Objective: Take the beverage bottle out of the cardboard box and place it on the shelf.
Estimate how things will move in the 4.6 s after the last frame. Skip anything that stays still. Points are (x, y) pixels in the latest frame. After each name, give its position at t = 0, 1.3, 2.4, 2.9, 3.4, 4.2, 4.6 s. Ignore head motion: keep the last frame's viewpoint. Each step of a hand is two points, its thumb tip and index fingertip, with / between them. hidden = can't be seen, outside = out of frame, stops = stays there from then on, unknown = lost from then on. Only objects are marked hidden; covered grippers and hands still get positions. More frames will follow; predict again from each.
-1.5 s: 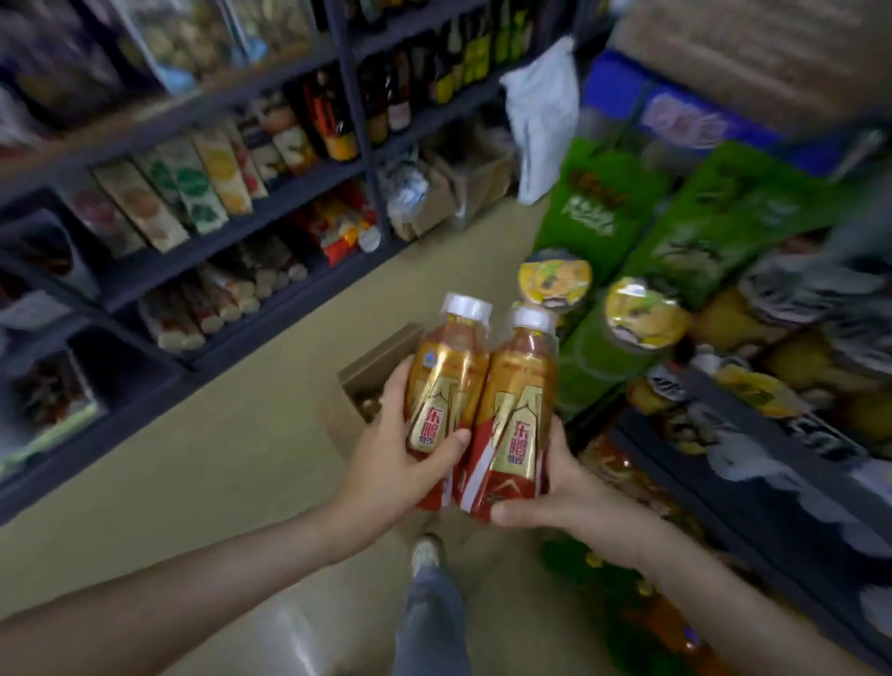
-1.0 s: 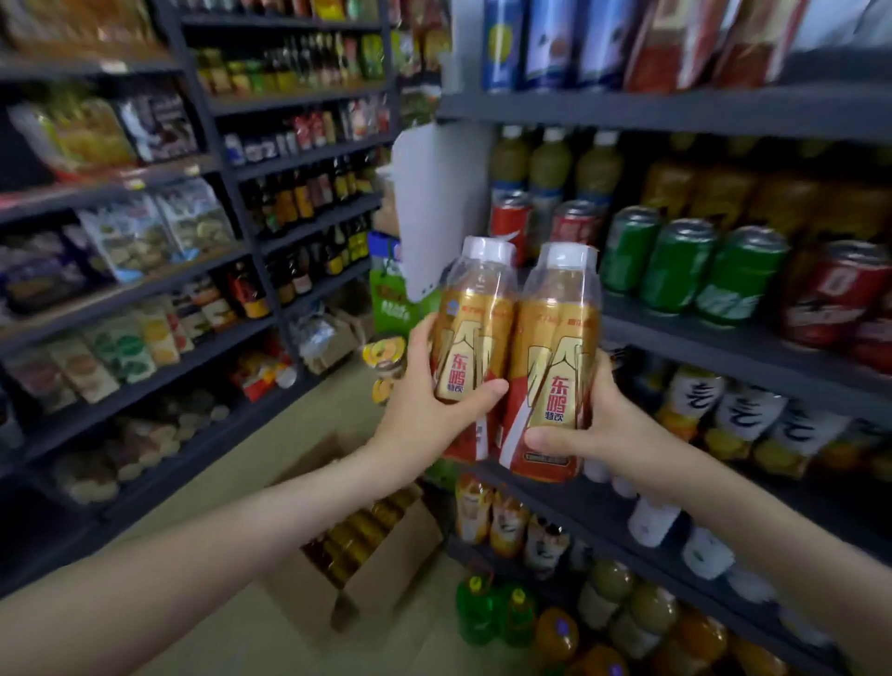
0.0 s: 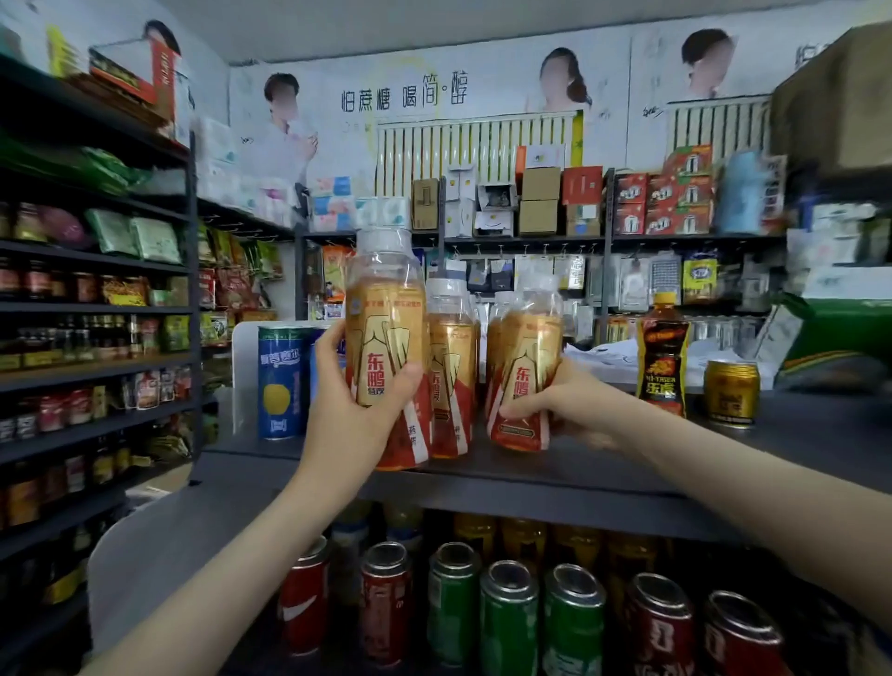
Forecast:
gold and red drink bottle: (386, 351) (450, 355) (442, 359) (435, 375) stops
gold and red drink bottle: (527, 362) (525, 375) (516, 366) (503, 367) stops
left hand: (424, 362)/(361, 313) (517, 401)/(485, 317) (461, 431)/(423, 353) outside outside outside outside
right hand: (500, 423)/(515, 386) (516, 399)/(526, 365) (498, 436)/(543, 327) outside outside outside outside

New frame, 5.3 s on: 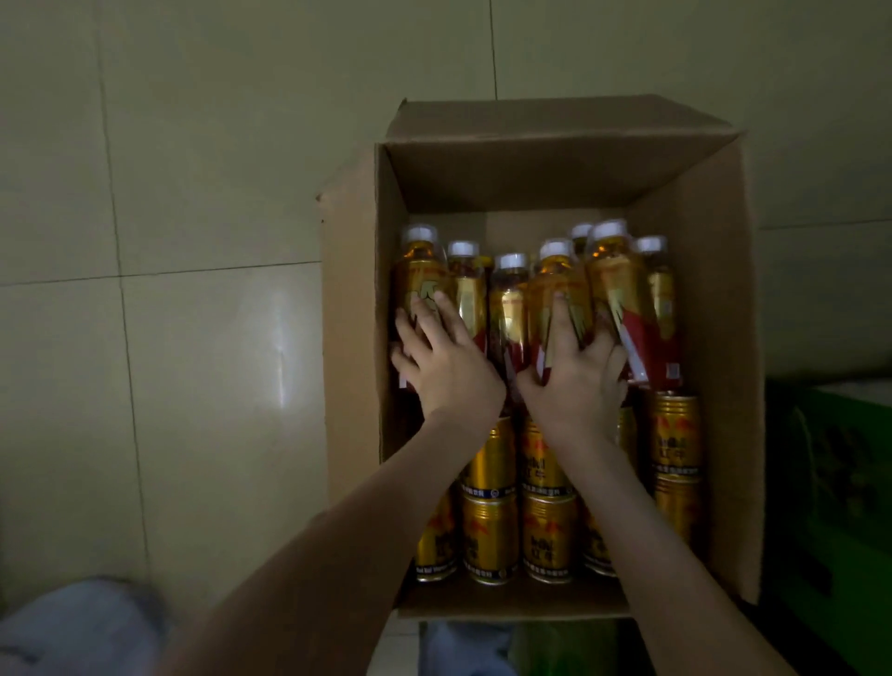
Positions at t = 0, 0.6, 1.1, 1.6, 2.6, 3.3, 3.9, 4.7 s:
gold and red drink bottle: (422, 295) (421, 297) (421, 323) hidden hidden hidden hidden hidden
gold and red drink bottle: (559, 309) (590, 374) (585, 368) hidden hidden hidden hidden hidden
left hand: (490, 354)/(434, 290) (483, 348)/(424, 271) (494, 370)/(434, 290) unknown
right hand: (520, 364)/(568, 288) (548, 436)/(609, 354) (549, 423)/(598, 336) unknown

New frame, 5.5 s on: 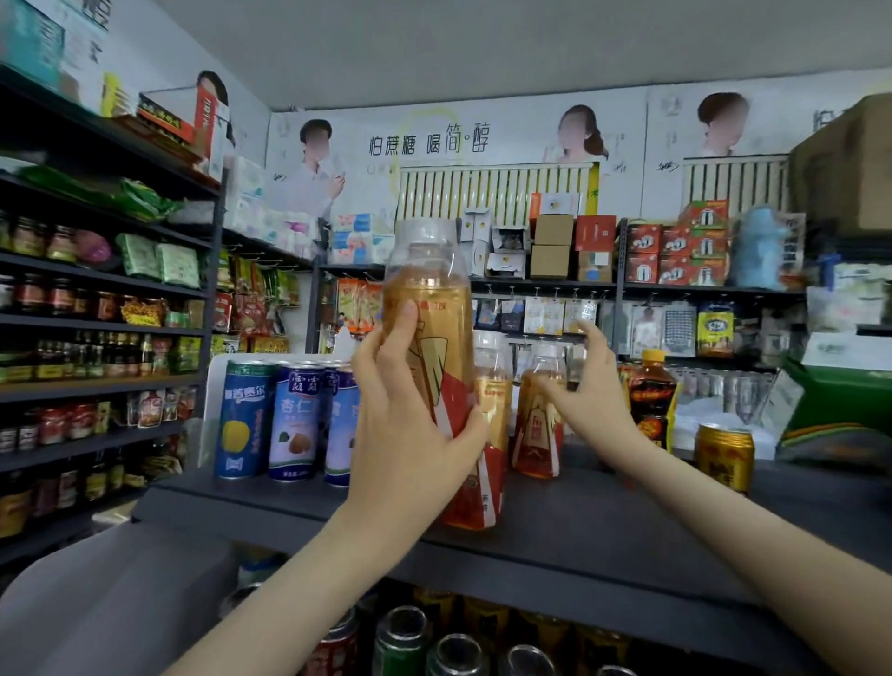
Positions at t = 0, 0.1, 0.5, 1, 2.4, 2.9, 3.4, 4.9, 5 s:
gold and red drink bottle: (428, 342) (469, 345) (585, 345) (565, 428) (542, 415) (533, 418) (521, 456) hidden hidden
left hand: (488, 404)/(433, 300) (525, 402)/(468, 294) (622, 431)/(584, 309) (501, 487)/(502, 388) (495, 479)/(496, 398) (497, 479)/(496, 401) (417, 625)/(415, 554) outside outside
right hand: (536, 377)/(575, 317) (547, 335)/(568, 296) (568, 382)/(571, 338) (561, 438)/(573, 410) (536, 445)/(571, 376) (531, 463)/(532, 371) (431, 591)/(430, 512) outside outside

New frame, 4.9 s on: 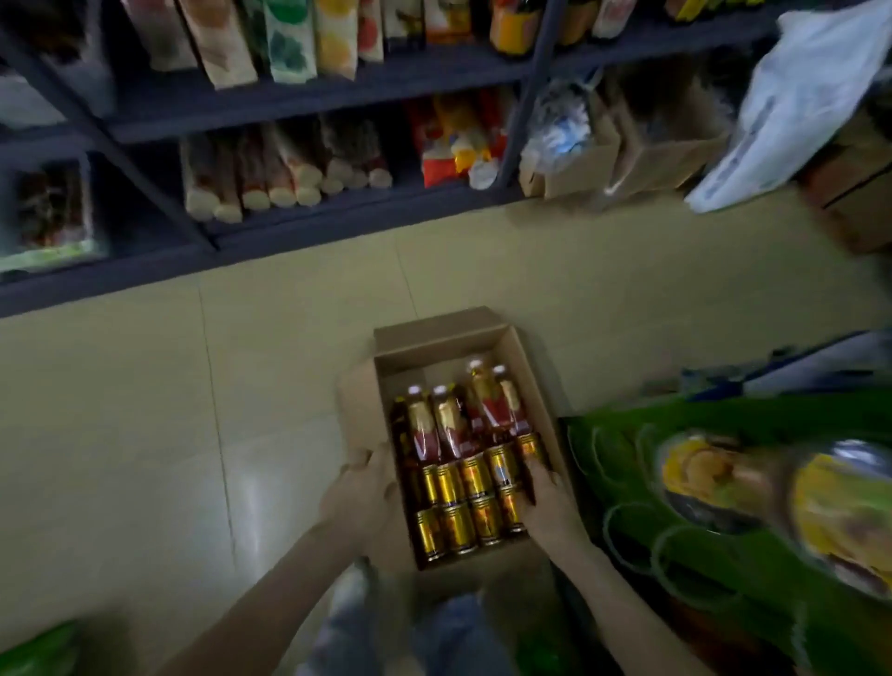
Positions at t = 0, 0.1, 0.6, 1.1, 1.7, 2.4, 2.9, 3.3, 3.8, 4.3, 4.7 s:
gold and red drink bottle: (488, 394) (488, 394) (484, 390) (405, 432) (392, 426) (403, 379) hidden hidden hidden hidden hidden
gold and red drink bottle: (452, 421) (452, 421) (452, 421) (452, 421) (448, 414) (464, 385) hidden hidden hidden hidden hidden
left hand: (393, 475)/(388, 436) (398, 463)/(392, 429) (418, 449)/(420, 427) (413, 433)/(397, 405) (398, 438)/(379, 404) (406, 391)/(392, 336) unknown
right hand: (517, 490)/(521, 448) (509, 467)/(510, 436) (476, 419)/(499, 386) (395, 469)/(421, 427) (443, 435)/(462, 404) (457, 413)/(497, 354) unknown

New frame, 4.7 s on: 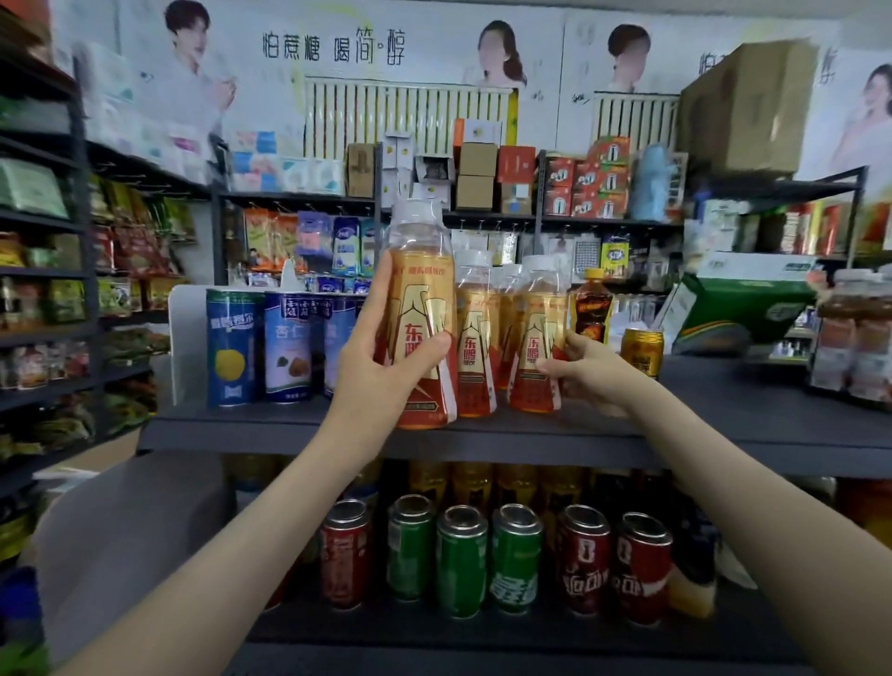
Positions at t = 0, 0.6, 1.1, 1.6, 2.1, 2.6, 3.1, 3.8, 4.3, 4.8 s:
gold and red drink bottle: (420, 315) (451, 323) (529, 342) (564, 340) (556, 340) (533, 338) (537, 328) stops
left hand: (447, 336)/(391, 245) (478, 335)/(421, 254) (537, 341)/(515, 258) (496, 362)/(500, 297) (493, 378)/(486, 310) (492, 372)/(490, 308) (459, 430)/(451, 367) outside outside outside
right hand: (533, 368)/(532, 340) (524, 362)/(523, 336) (563, 317)/(510, 314) (555, 321)/(587, 313) (526, 372)/(589, 284) (510, 380)/(571, 288) (475, 420)/(490, 345) outside outside outside

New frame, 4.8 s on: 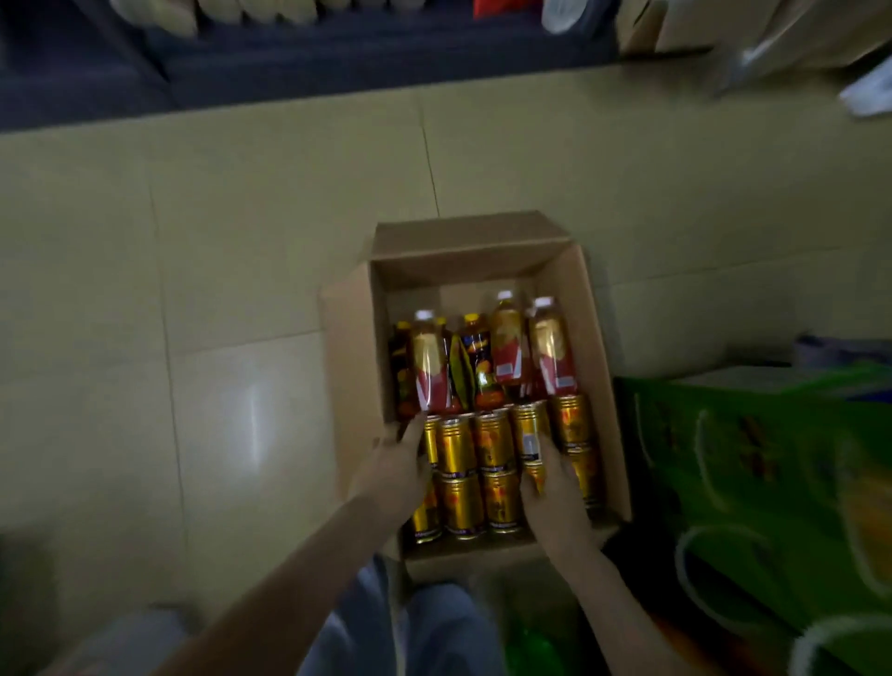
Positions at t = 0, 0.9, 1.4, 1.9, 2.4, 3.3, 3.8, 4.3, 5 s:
gold and red drink bottle: (431, 362) (427, 347) (429, 343) hidden hidden hidden hidden hidden hidden
left hand: (426, 448)/(422, 401) (452, 389)/(438, 329) (459, 377)/(416, 279) unknown
right hand: (522, 476)/(535, 426) (489, 368)/(506, 320) (510, 389)/(560, 318) unknown

